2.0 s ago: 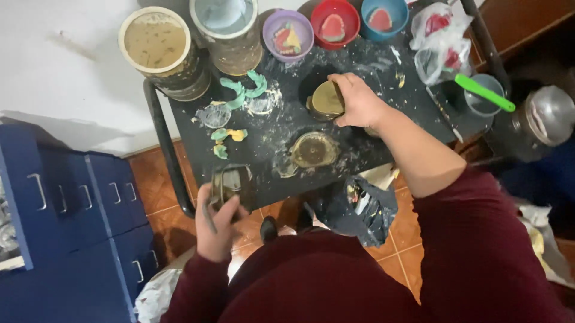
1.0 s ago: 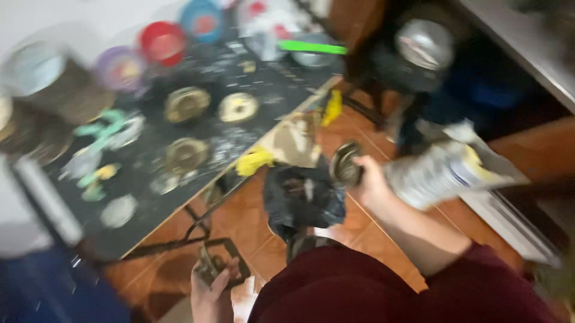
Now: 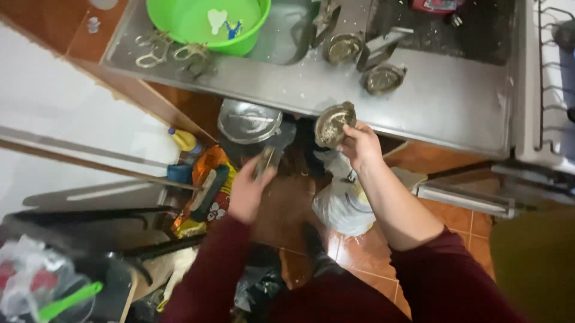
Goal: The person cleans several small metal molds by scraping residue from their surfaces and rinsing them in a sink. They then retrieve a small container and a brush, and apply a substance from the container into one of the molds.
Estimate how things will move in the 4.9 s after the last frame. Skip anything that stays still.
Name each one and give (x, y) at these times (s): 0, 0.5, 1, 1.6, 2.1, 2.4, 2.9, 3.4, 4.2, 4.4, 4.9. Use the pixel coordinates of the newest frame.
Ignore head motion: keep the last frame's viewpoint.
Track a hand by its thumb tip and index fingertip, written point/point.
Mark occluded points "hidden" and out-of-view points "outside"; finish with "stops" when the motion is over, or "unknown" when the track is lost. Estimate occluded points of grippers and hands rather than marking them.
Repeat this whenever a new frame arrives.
metal flask clamp: (264, 162) (309, 56) (315, 63) (295, 79) hidden hidden hidden hidden hidden hidden hidden
deep brass flask mold: (334, 125) (336, 74) (339, 84) (326, 75) stops
floral patterned sheet: (207, 279) (207, 279) (207, 279) (207, 279) (207, 279) (207, 279) (227, 259) (188, 309) outside outside hidden
left hand: (272, 173)/(266, 158) (313, 70)/(308, 54) (317, 82)/(307, 57) (280, 228)/(276, 224) outside outside outside outside outside outside outside
right hand: (345, 128)/(344, 121) (346, 79)/(343, 78) (347, 94)/(348, 93) (310, 163)/(301, 157) (227, 318)/(217, 312) outside (239, 250)/(245, 239) (198, 277)/(200, 272) (237, 308)/(237, 299) (226, 322)/(225, 317) (149, 294)/(146, 283)

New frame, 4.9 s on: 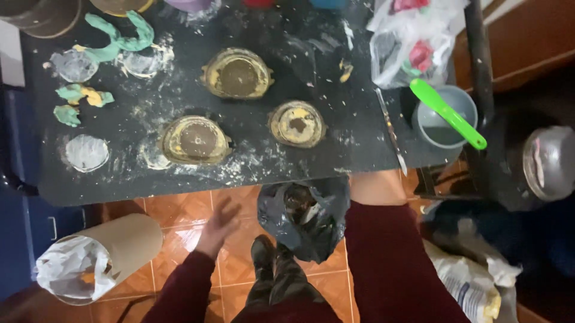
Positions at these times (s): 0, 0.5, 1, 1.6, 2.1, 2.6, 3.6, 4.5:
shallow brass mold: (195, 140) (195, 140) (195, 140) (298, 287) (345, 289) (365, 289) (277, 309) (216, 159)
left hand: (235, 221)/(229, 199) (225, 261)/(223, 241) (195, 182)/(175, 114) (281, 264)/(310, 259) (237, 299)/(267, 277) (222, 322)/(250, 298) outside/(284, 282) (227, 180)/(225, 129)
right hand: (327, 130)/(328, 118) (318, 156)/(327, 141) (322, 230)/(324, 213) (295, 288)/(310, 246) (355, 285)/(359, 294) (367, 282)/(388, 285) (287, 282)/(305, 248) (275, 241)/(292, 222)

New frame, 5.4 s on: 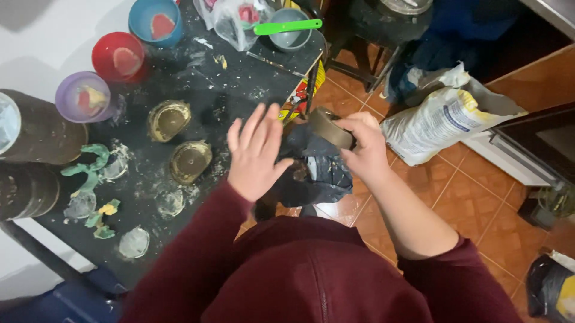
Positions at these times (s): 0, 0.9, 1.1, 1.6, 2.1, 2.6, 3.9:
small brass mold with plaster residue: (331, 128) (341, 132) (331, 124) (324, 148) (327, 150) (328, 153) (323, 157)
left hand: (290, 165)/(282, 122) (295, 202)/(278, 156) (305, 176)/(290, 124) (322, 172)/(310, 113) (325, 177)/(314, 116) (328, 179)/(315, 122) (323, 180)/(311, 128)
right hand: (342, 144)/(337, 124) (346, 124)/(351, 116) (333, 127)/(347, 109) (325, 151)/(326, 118) (325, 150)/(327, 118) (325, 158)/(329, 118) (323, 159)/(321, 126)

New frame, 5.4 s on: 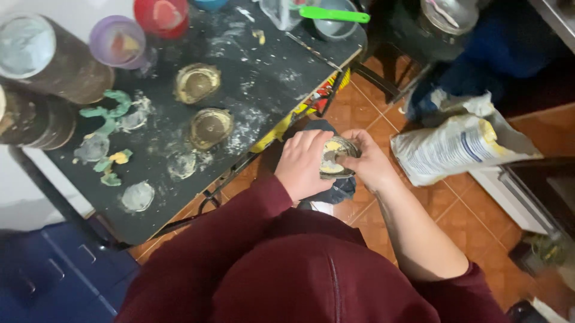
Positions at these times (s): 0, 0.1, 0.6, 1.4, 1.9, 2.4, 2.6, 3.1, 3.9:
small brass mold with plaster residue: (338, 157) (322, 146) (280, 88) (276, 87) stops
wide brass mold with yellowish rim: (198, 83) (198, 83) (198, 83) (285, 118) (367, 145) (384, 131) (386, 120) (358, 146) (340, 160)
left hand: (331, 176)/(330, 131) (320, 165)/(315, 124) (290, 107)/(258, 74) (275, 137)/(290, 88) (312, 171)/(323, 128) (314, 187)/(317, 145) (313, 182)/(315, 139) (336, 169)/(348, 108) (331, 182)/(338, 127)
right hand: (340, 161)/(344, 136) (344, 156)/(349, 126) (343, 158)/(345, 135) (328, 142)/(328, 116) (375, 148)/(379, 129) (392, 130)/(397, 122) (397, 124)/(398, 115) (361, 132)/(378, 108) (337, 159)/(339, 122)

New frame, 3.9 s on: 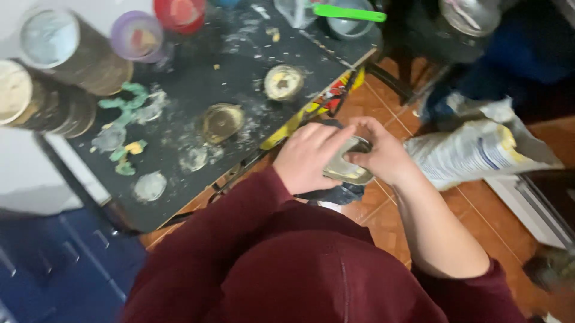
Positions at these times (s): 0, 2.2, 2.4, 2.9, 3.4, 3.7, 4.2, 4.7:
left hand: (339, 181)/(349, 126) outside outside outside outside outside outside outside
right hand: (346, 159)/(350, 123) (273, 219)/(260, 210) (263, 276)/(247, 276) outside outside outside outside outside

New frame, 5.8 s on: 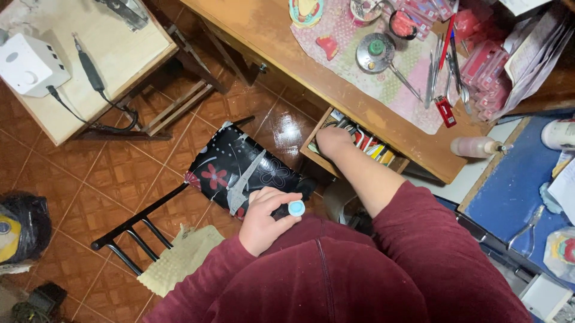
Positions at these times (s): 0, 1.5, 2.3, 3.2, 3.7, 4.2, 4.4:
small round blue container: (296, 208) outside outside outside stops
left hand: (299, 218)/(299, 198) outside outside outside outside outside outside
right hand: (328, 142)/(328, 141) outside outside outside outside outside outside

